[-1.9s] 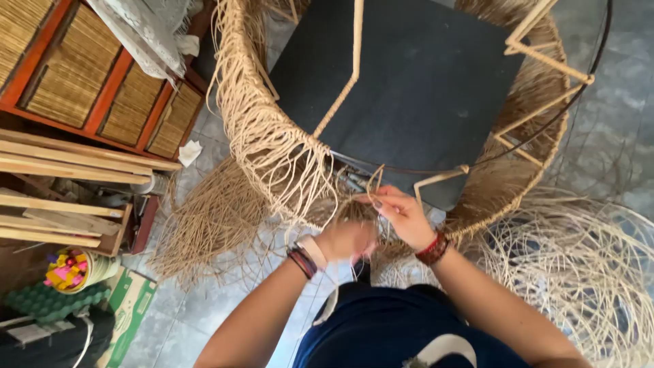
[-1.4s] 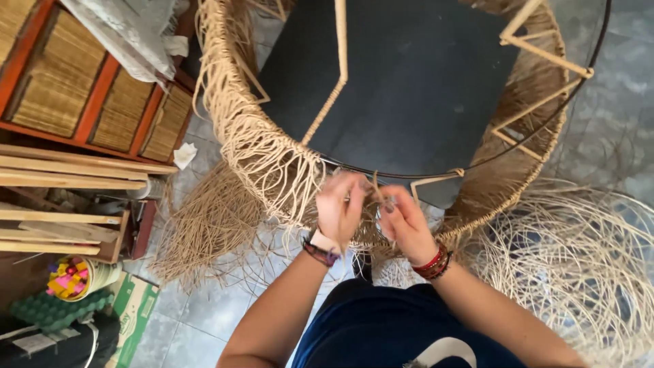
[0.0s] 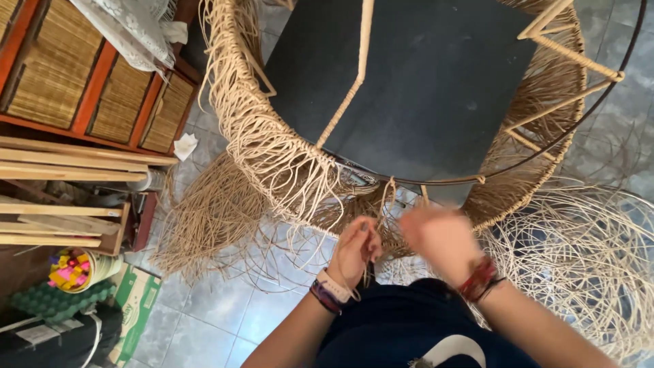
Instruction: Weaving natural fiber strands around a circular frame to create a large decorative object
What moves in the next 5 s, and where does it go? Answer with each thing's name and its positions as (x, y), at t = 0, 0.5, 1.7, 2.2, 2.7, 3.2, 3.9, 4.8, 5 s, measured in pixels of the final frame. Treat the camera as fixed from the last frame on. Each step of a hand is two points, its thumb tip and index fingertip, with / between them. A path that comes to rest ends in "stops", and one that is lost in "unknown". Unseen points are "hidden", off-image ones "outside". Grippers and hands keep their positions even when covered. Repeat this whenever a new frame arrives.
tan fiber strand: (387, 198) (319, 193) hidden hidden hidden hidden hidden hidden hidden
left hand: (366, 229)/(373, 225) (277, 249)/(284, 245) outside outside (511, 327)/(512, 333) outside outside outside outside
right hand: (406, 225)/(416, 233) (342, 172)/(345, 163) outside outside (521, 334)/(508, 327) outside outside outside outside

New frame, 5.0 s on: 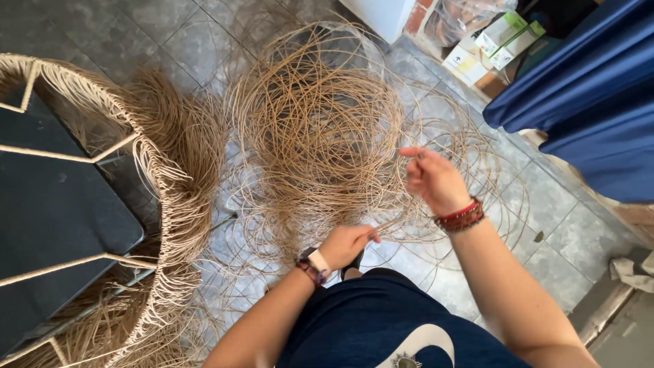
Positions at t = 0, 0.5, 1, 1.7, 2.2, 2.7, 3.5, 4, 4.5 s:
tan fiber strand: (394, 218) (417, 170) (416, 161) (364, 205) (395, 255) (461, 335) outside hidden hidden
left hand: (371, 238)/(377, 240) (307, 148)/(321, 140) (300, 148)/(313, 140) (347, 167)/(360, 158) (384, 231)/(400, 224) (412, 271)/(416, 270) outside (467, 303)/(471, 301) (358, 226)/(361, 226)
right hand: (420, 159)/(402, 151) (430, 182)/(422, 189) (438, 188)/(431, 191) (411, 228)/(403, 230) (411, 274)/(400, 259) outside outside (485, 322)/(489, 293) (377, 235)/(375, 219)

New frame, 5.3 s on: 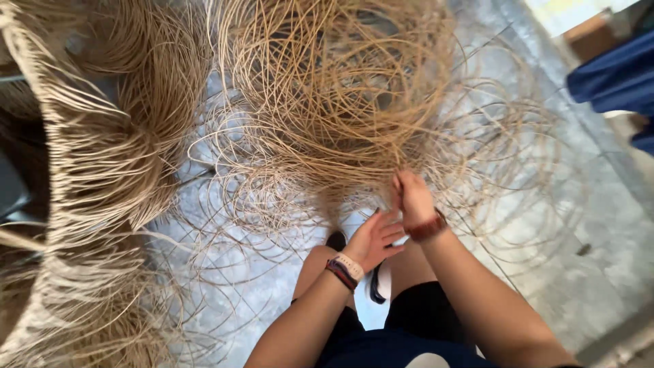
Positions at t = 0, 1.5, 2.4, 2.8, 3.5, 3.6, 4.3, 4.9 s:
tan fiber strand: (396, 172) (566, 366) outside outside outside outside outside outside
left hand: (380, 210)/(397, 213) outside (365, 294)/(391, 313) outside outside outside outside (553, 350)/(592, 314)
right hand: (399, 177)/(394, 188) (540, 306)/(498, 313) outside outside/(505, 333) outside/(597, 337) outside/(580, 301) outside/(610, 306) outside

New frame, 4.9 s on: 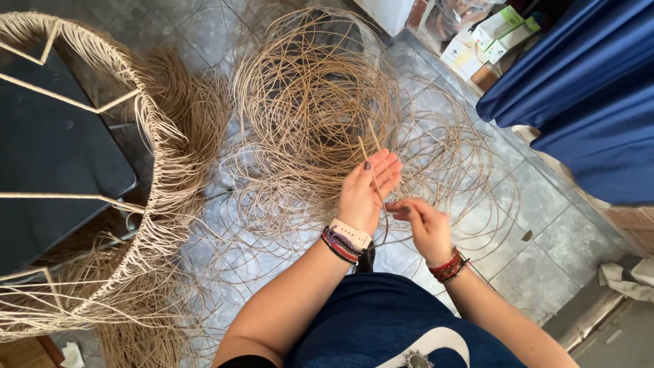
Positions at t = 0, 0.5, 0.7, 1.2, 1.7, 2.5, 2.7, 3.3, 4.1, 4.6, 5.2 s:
tan fiber strand: (380, 196) (386, 187) (385, 179) (395, 206) (323, 251) (149, 304) (122, 332) (28, 314) outside outside outside
left hand: (369, 162)/(386, 153) (350, 142)/(357, 147) (298, 149)/(306, 154) (364, 226)/(358, 227) (319, 270)/(322, 262) (145, 356)/(128, 352) (128, 349)/(131, 335) (25, 355)/(28, 348) outside outside (47, 228)/(60, 231)
right hand: (404, 205)/(394, 206) (426, 215)/(412, 216) (485, 206)/(480, 214) (436, 201)/(430, 202) (335, 246)/(336, 245) (155, 286)/(171, 279) (118, 334)/(131, 331) (33, 286)/(51, 283) (18, 243)/(31, 251) outside outside

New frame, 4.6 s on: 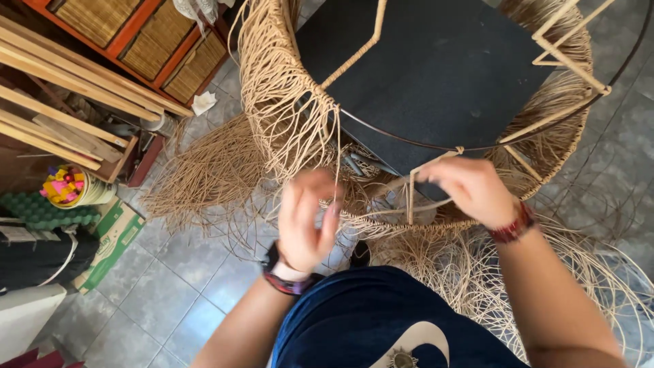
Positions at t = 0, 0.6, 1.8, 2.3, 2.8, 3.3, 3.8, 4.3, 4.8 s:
tan fiber strand: (388, 188) (403, 154) (405, 162) (397, 168) (395, 174) (382, 179) stops
left hand: (334, 205)/(341, 190) (394, 175)/(390, 182) (390, 210)/(388, 225) (416, 245)/(419, 252) (405, 251)/(403, 268) (377, 204)/(401, 211) (376, 271)/(366, 273) (389, 221)/(393, 232) (395, 246)/(381, 270)
right hand: (437, 174)/(419, 173) (405, 174)/(420, 136) (405, 180)/(408, 179) (398, 174)/(399, 181) (394, 174)/(391, 183) (383, 176)/(382, 185) (384, 173)/(377, 176) (381, 170)/(379, 185) (384, 170)/(379, 184)

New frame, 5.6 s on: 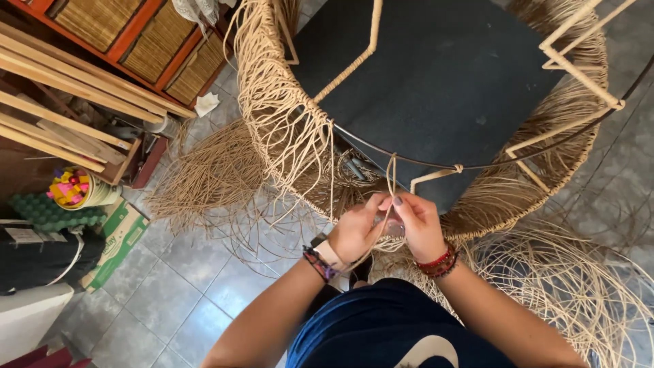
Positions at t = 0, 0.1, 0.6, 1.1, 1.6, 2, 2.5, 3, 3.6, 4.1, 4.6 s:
tan fiber strand: (391, 186) (393, 184) (405, 160) (396, 154) (389, 171) (387, 167) (291, 167) (290, 168) hidden hidden hidden
left hand: (392, 224)/(390, 196) (392, 212)/(388, 197) (394, 144)/(399, 142) (386, 100)/(387, 104) (366, 194)/(371, 209) (373, 189)/(382, 199) (241, 224)/(233, 219) (215, 231)/(210, 233) outside outside outside
right hand: (390, 194)/(380, 201) (394, 196)/(383, 204) (409, 191)/(399, 189) (400, 215)/(388, 221) (380, 224)/(379, 224) (397, 159)/(399, 154) (342, 127)/(348, 131) (342, 147)/(356, 125) outside outside outside

